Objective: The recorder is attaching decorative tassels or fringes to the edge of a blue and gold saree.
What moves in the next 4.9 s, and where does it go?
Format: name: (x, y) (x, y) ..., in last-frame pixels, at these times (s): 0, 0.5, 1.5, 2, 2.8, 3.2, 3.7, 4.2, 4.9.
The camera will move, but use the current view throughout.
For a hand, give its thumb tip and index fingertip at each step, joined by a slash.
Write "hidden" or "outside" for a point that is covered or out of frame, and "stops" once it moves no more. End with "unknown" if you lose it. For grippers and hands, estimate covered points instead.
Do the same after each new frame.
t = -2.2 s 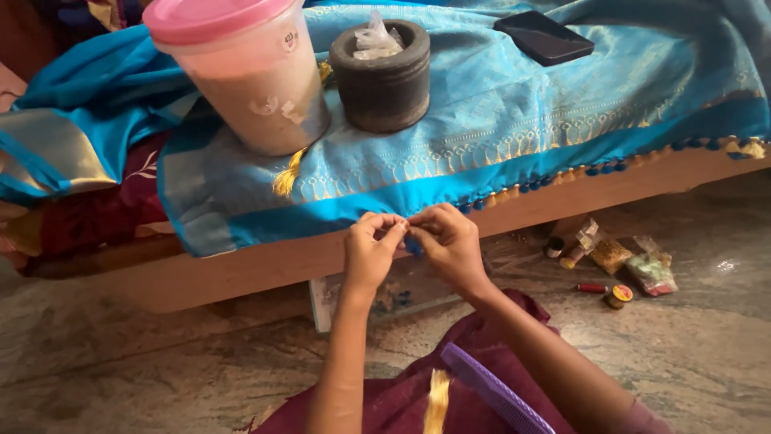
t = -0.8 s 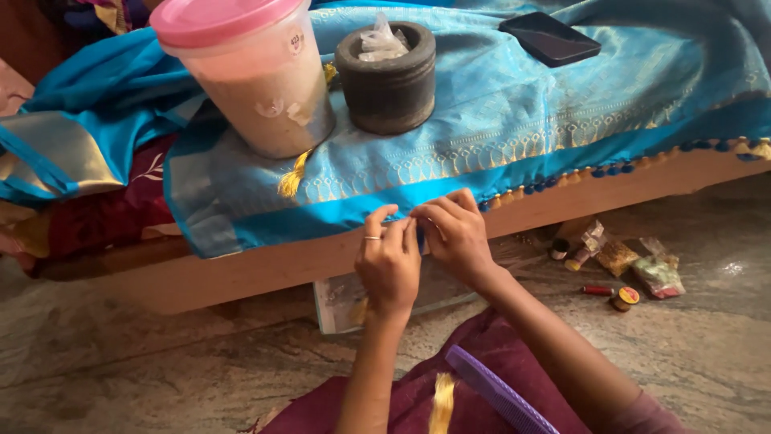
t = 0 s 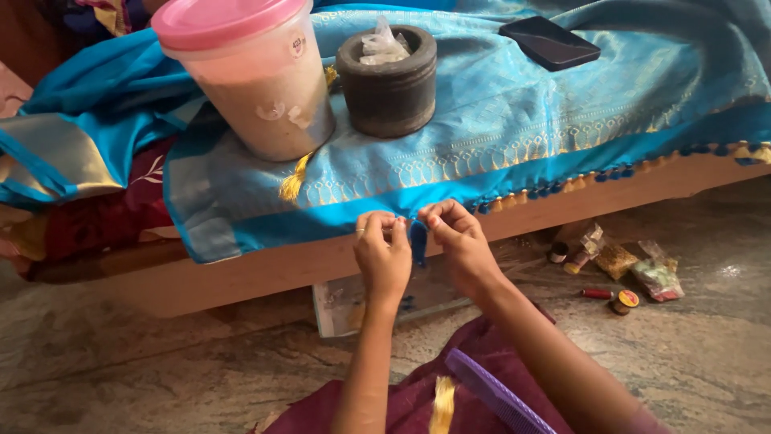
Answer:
blue silk thread bundle: (418, 241) (430, 250) (405, 240) (404, 234) (406, 253) (400, 230) (408, 251) (409, 259) (405, 265)
black-handled scissors: hidden hidden hidden (528, 336) (481, 274) (495, 314) (517, 396) (520, 241) (488, 235)
left hand: (400, 218)/(395, 225) (414, 211)/(418, 236) (403, 229)/(397, 231) (392, 224)/(392, 229) (389, 230)/(392, 236) (392, 236)/(383, 230) (399, 236)/(403, 237) (405, 236)/(415, 239) (402, 243)/(415, 242)

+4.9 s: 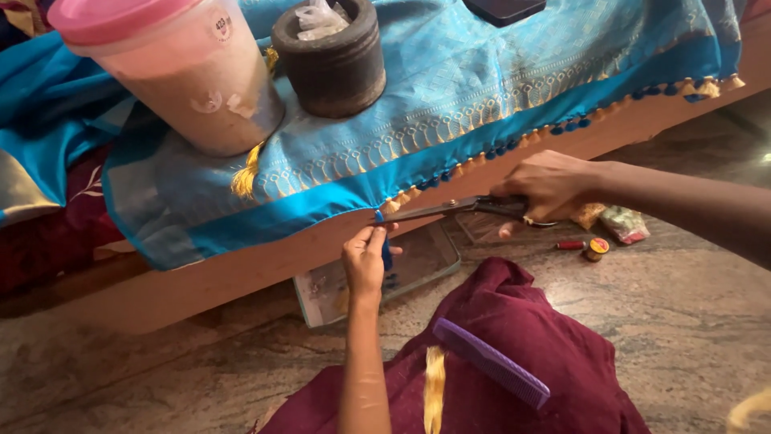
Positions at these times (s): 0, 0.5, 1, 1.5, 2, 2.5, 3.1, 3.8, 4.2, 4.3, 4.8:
blue silk thread bundle: (385, 247) (386, 251) (382, 252) (375, 259) (396, 273) (483, 297) (476, 291) stops
left hand: (379, 225)/(393, 223) (380, 227)/(393, 225) (374, 232)/(385, 228) (365, 241)/(375, 235) (375, 255)/(386, 252) (365, 252)/(358, 261) (365, 191)/(366, 188) (364, 189)/(373, 188) (374, 196)/(384, 189) (370, 195)/(382, 191) (386, 197)/(384, 198)
right hand: (506, 241)/(518, 208) (504, 240)/(520, 208) (515, 249)/(515, 224) outside (411, 297)/(416, 298) (498, 306)/(504, 305) (488, 296)/(494, 294) stops

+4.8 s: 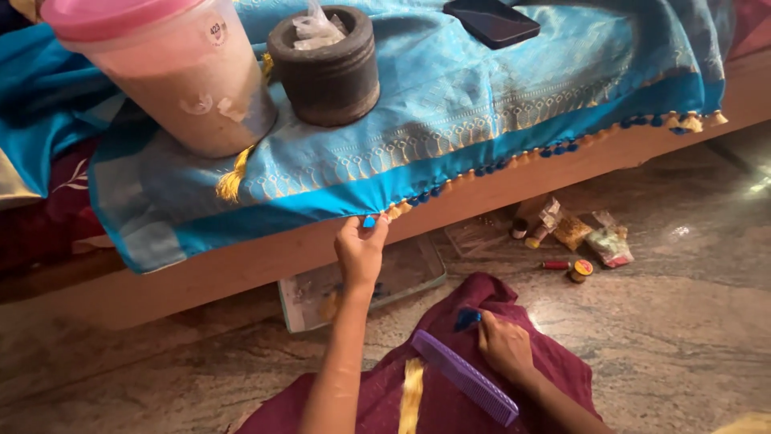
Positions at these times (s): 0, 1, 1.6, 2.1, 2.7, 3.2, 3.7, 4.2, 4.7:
blue silk thread bundle: (467, 318) (468, 317) (467, 316) (467, 318) (465, 317) (465, 318) (463, 317) (466, 318) (441, 313)
left hand: (382, 216)/(380, 216) (346, 199)/(372, 201) (376, 213)/(377, 215) (385, 204)/(391, 206) (385, 234)/(388, 230) (358, 210)/(366, 204) (399, 206)/(398, 202) (361, 224)/(353, 219) (352, 221)/(350, 234)
right hand: (480, 322)/(484, 321) (481, 321)/(485, 320) (479, 321)/(482, 316) (478, 322)/(482, 320) (476, 321)/(481, 322) (475, 322)/(480, 323) (475, 322)/(479, 322) (479, 334)/(483, 305) (411, 274)/(410, 275)

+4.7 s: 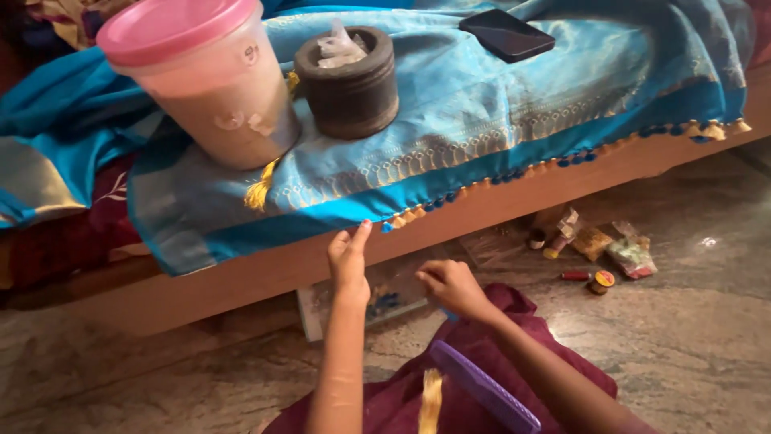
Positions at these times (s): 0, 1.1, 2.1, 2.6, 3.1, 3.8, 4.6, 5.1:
blue silk thread bundle: (451, 315) (393, 266) (378, 255) (373, 267) (388, 254) (371, 223) (378, 246) (382, 241)
left hand: (365, 225)/(363, 238) (363, 228)/(371, 229) (357, 211)/(373, 230) (350, 212)/(369, 229) (371, 230)/(377, 222) (367, 229)/(380, 215) (369, 229)/(359, 231) (374, 236)/(366, 236)
right hand: (421, 277)/(421, 278) (380, 240)/(375, 235) (377, 214)/(370, 220) (376, 218)/(366, 226) (371, 217)/(368, 211) (367, 155)/(369, 153) (394, 297)/(374, 292) (375, 222)/(374, 231)

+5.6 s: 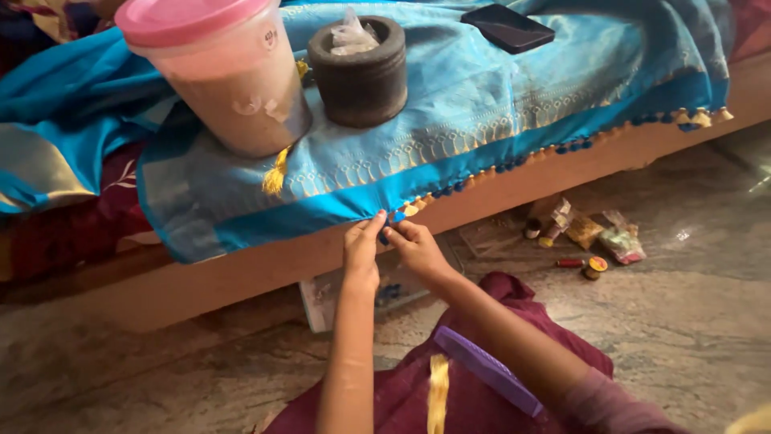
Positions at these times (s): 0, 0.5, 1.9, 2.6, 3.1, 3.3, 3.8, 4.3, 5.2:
purple comb: (488, 370) (469, 316) (470, 260) (460, 239) (494, 356) stops
left hand: (381, 215)/(388, 220) (375, 211)/(380, 215) (374, 212)/(381, 216) (376, 218)/(384, 220) (378, 231)/(387, 229) (380, 232)/(387, 229) (375, 235)/(379, 224) (391, 227)/(395, 232) (382, 228)/(381, 230)
right hand: (388, 233)/(385, 234) (475, 327)/(472, 315) (449, 247)/(441, 231) (425, 239)/(408, 237) (476, 326)/(471, 315) (421, 260)/(416, 248) (387, 232)/(379, 240) (401, 241)/(393, 237) (305, 168)/(305, 163)

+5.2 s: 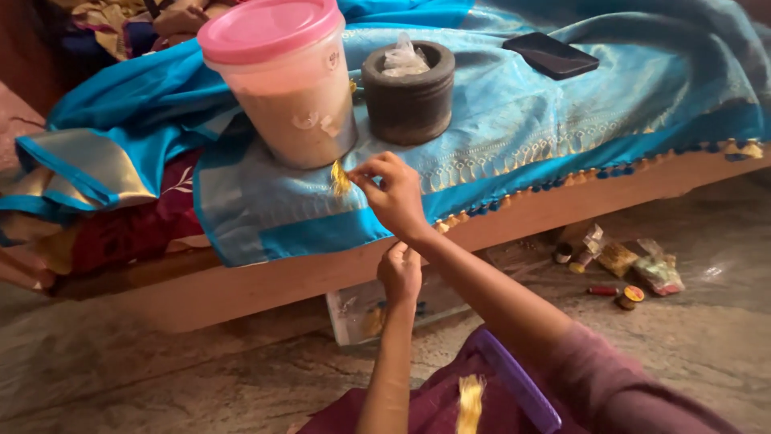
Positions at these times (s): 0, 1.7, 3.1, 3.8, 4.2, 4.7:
blue silk thread bundle: hidden (423, 243) hidden hidden (433, 257) (428, 241)
left hand: (418, 241)/(416, 243) (422, 231)/(416, 234) (423, 230)/(419, 233) (434, 235)/(438, 237) (432, 241)/(440, 240) (433, 243)/(433, 243)
right hand: (354, 179)/(354, 174) outside (760, 319)/(770, 318) (484, 251)/(487, 251) (445, 238)/(446, 234) (443, 212)/(446, 214)

